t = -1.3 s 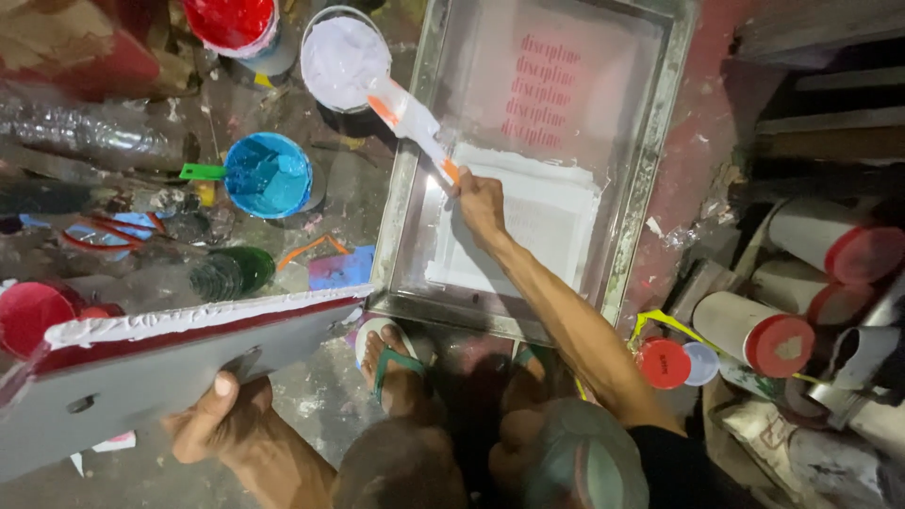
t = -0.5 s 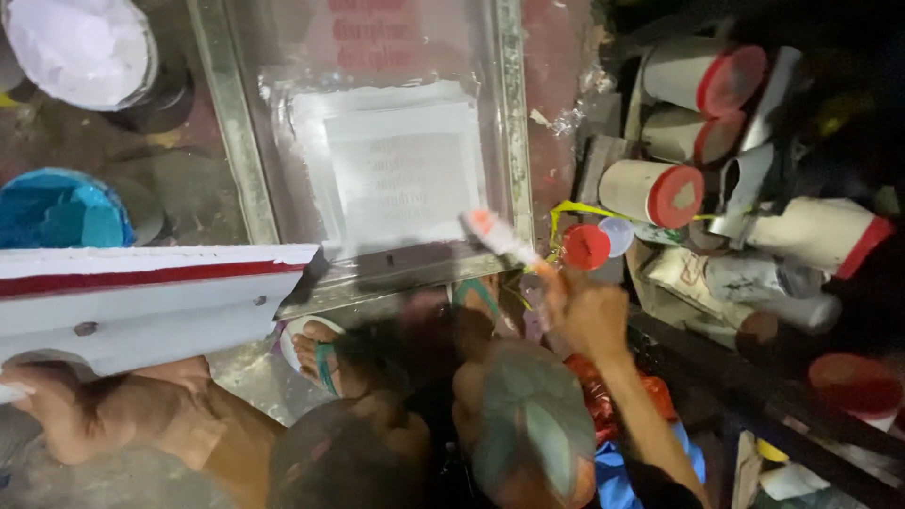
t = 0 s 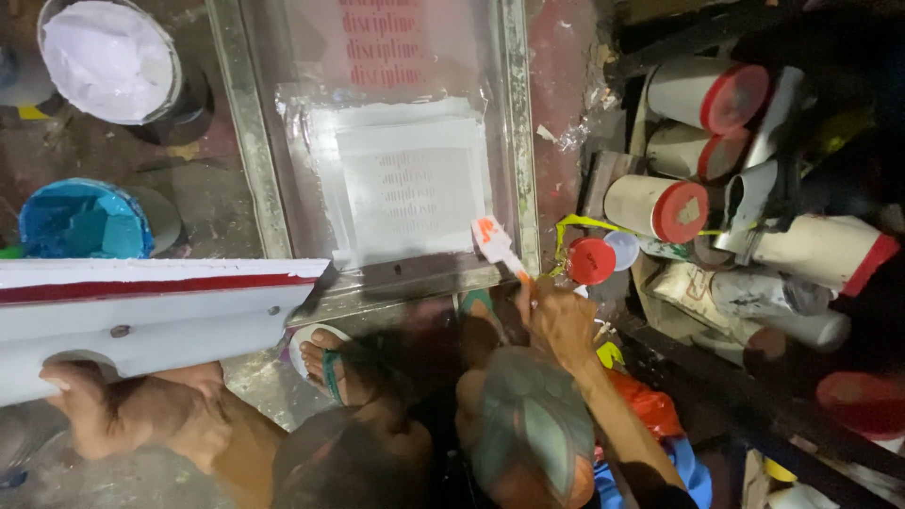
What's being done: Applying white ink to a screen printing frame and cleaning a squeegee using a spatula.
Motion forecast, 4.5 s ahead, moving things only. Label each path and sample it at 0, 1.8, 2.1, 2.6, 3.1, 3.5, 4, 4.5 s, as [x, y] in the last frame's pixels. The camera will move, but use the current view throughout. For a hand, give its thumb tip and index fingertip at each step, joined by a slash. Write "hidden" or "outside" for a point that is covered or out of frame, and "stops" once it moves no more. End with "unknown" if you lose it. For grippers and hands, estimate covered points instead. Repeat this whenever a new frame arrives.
aluminum squeegee with red blade: [134, 320] hidden outside outside outside outside hidden hidden
orange spatula coated in white ink: [506, 254] [251, 129] [182, 92] [218, 127] [230, 139] [241, 135] [325, 388] [245, 444]
right hand: [523, 281]/[540, 295] [319, 153]/[320, 188] [274, 139]/[287, 136] [285, 161]/[305, 155] [291, 175]/[317, 172] [330, 176]/[342, 166] [496, 439]/[469, 366] [415, 470]/[404, 413]

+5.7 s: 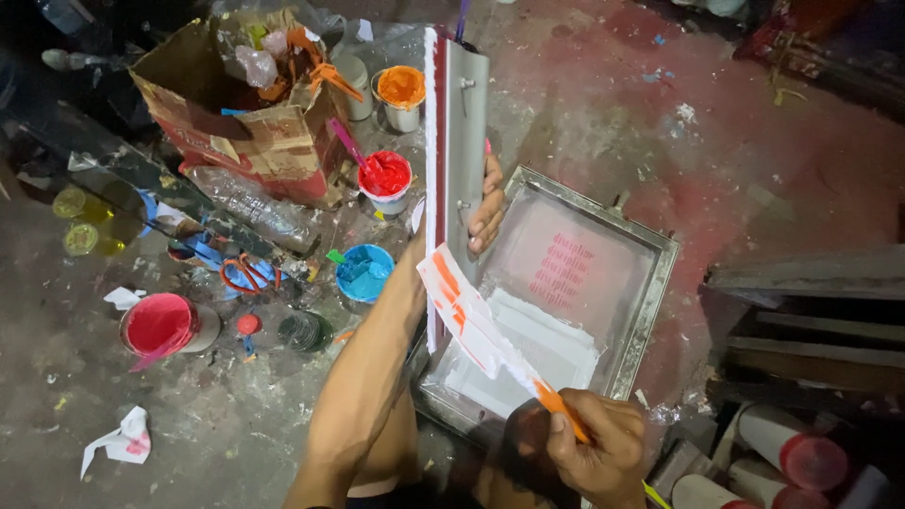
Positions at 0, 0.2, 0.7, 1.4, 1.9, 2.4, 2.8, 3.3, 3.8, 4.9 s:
aluminum squeegee with red blade: [454, 191] [465, 199] [469, 242] [414, 222] [327, 182] [352, 183] [388, 184] [405, 184] [399, 185] [426, 189]
orange spatula coated in white ink: [502, 346] [506, 328] [528, 298] [623, 226] [475, 270] [477, 289] [525, 344] [529, 384] [531, 382] [523, 346]
left hand: [473, 163]/[487, 191] [477, 172]/[494, 201] [499, 189]/[497, 222] [437, 179]/[454, 206] [316, 156]/[362, 176] [341, 146]/[381, 172] [371, 143]/[415, 179] [379, 135]/[429, 179] [370, 133]/[420, 176] [392, 157]/[442, 200]
right hand: [557, 411]/[556, 411] [565, 399]/[563, 400] [578, 373]/[574, 372] [651, 316]/[630, 333] [499, 296]/[494, 314] [505, 314]/[501, 340] [594, 393]/[587, 387] [598, 434]/[605, 431] [602, 432]/[608, 441] [546, 414]/[574, 399]

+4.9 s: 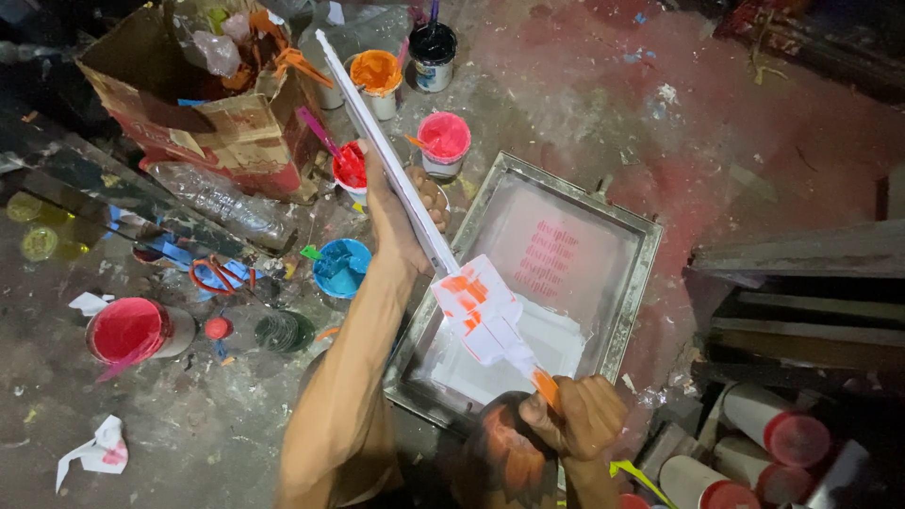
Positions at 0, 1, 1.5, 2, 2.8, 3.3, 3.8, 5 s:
aluminum squeegee with red blade: [396, 177] [376, 165] [386, 185] [418, 186] [471, 252] [481, 275] [404, 271] [407, 260]
orange spatula coated in white ink: [503, 336] [518, 368] [523, 391] [529, 387] [562, 359] [588, 350] [563, 325] [486, 342]
left hand: [357, 143]/[413, 188] [342, 133]/[402, 174] [350, 136]/[410, 175] [392, 154]/[433, 188] [454, 201]/[477, 219] [477, 233]/[493, 244] [393, 213]/[406, 239] [398, 232]/[422, 248]
right hand: [528, 406]/[557, 389] [571, 426]/[577, 412] [591, 436]/[591, 427] [600, 435]/[600, 428] [629, 419]/[625, 416] [645, 410]/[630, 393] [623, 400]/[612, 388] [541, 411]/[540, 402]

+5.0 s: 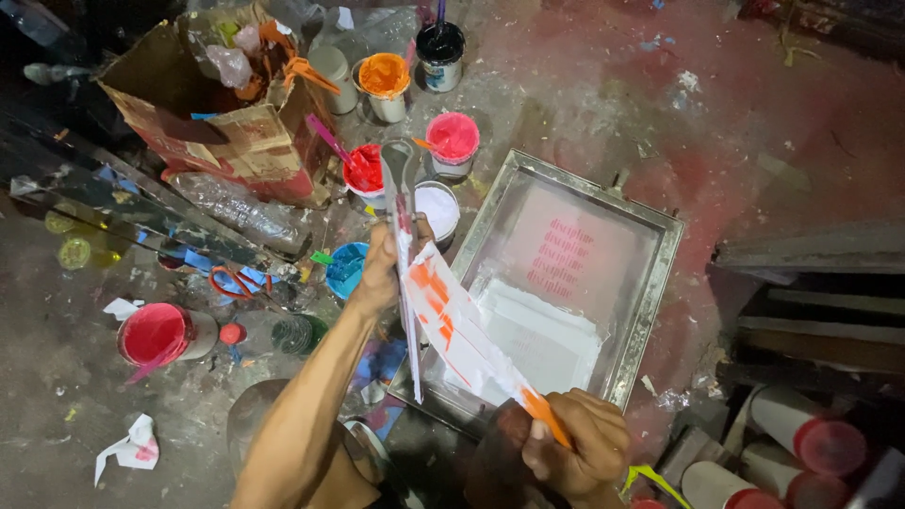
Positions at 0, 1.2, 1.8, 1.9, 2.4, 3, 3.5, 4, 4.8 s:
aluminum squeegee with red blade: [406, 269] [355, 205] [360, 196] [350, 186] [399, 92] [414, 83] [394, 85] [382, 85] [383, 93]
orange spatula coated in white ink: [485, 351] [467, 267] [486, 267] [496, 266] [592, 281] [542, 278] [532, 278] [524, 282] [522, 276]
left hand: [394, 242]/[423, 255] [340, 233]/[323, 220] [336, 232]/[345, 206] [334, 223]/[337, 181] [405, 177]/[271, 95] [421, 173]/[305, 114] [406, 177]/[290, 112] [399, 181]/[282, 114] [396, 182]/[284, 123]
right hand: [540, 423]/[542, 411] [493, 293]/[483, 312] [520, 299]/[507, 321] [534, 300]/[520, 324] [612, 364]/[588, 363] [562, 368]/[559, 355] [543, 364]/[544, 360] stops

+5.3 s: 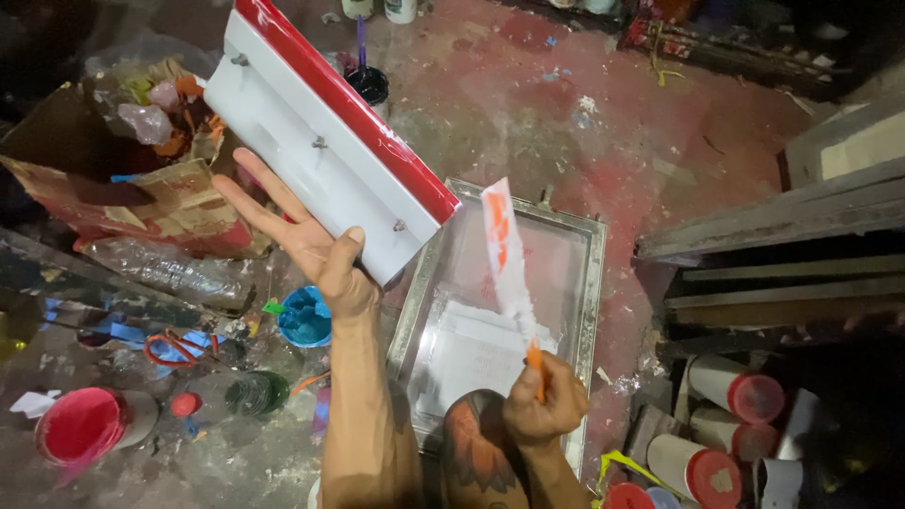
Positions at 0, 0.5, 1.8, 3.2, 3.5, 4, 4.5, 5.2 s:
aluminum squeegee with red blade: [328, 141] [300, 198] [363, 195] [363, 229] [391, 229] [421, 263] [437, 278] [363, 244]
orange spatula coated in white ink: [516, 290] [430, 290] [470, 394] [477, 440] [483, 427] [498, 390] [531, 353] [605, 225]
left hand: [356, 224]/[215, 180] [302, 255]/[301, 172] [379, 222]/[410, 236] [384, 278]/[417, 266] [388, 252]/[433, 278] [418, 291]/[430, 205] [412, 319]/[437, 195] [370, 292]/[417, 240]
right hand: [531, 366]/[527, 358] [460, 312]/[462, 334] [548, 448]/[544, 437] [551, 501]/[551, 492] [563, 496]/[561, 482] [580, 476]/[581, 468] [609, 459]/[612, 459] [647, 331]/[626, 353]

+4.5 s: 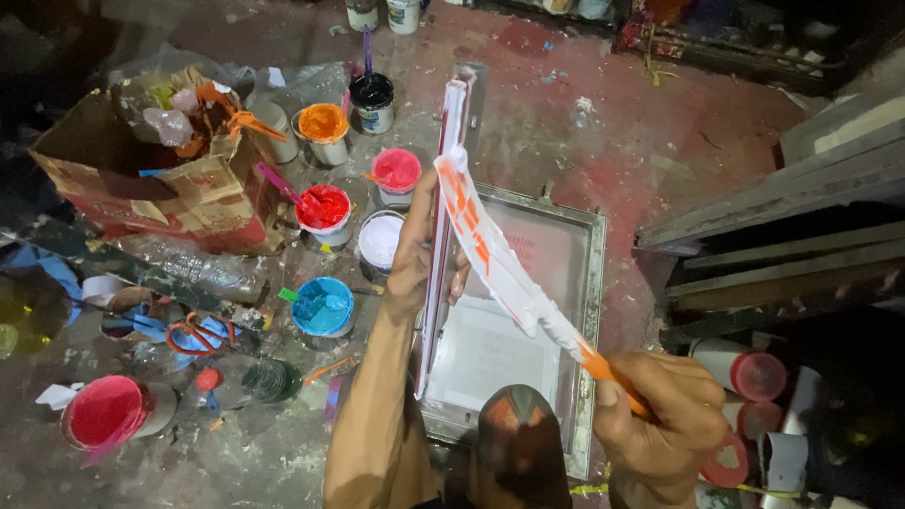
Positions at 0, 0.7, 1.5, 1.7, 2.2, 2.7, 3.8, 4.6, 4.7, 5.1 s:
aluminum squeegee with red blade: [444, 233] [375, 215] [258, 201] [259, 198] [335, 171] [373, 170] [423, 196] [465, 218] [468, 220] [472, 229]
orange spatula coated in white ink: [530, 293] [597, 191] [427, 282] [434, 290] [523, 305] [514, 336] [537, 334] [572, 297] [582, 290] [607, 260]
left hand: [423, 261]/[442, 165] [382, 257]/[425, 213] [299, 218]/[324, 225] [304, 220]/[330, 228] [330, 187]/[341, 175] [367, 180]/[345, 149] [412, 215]/[373, 147] [448, 239]/[419, 156] [449, 242]/[423, 157] [452, 248]/[432, 162]
right hand: [602, 375]/[606, 385] [639, 284]/[621, 309] [455, 306]/[449, 325] [462, 312]/[454, 331] [576, 346]/[564, 350] [581, 380]/[575, 376] [606, 380]/[600, 379] [638, 354]/[632, 357] [644, 350]/[637, 353] [671, 330]/[655, 325]

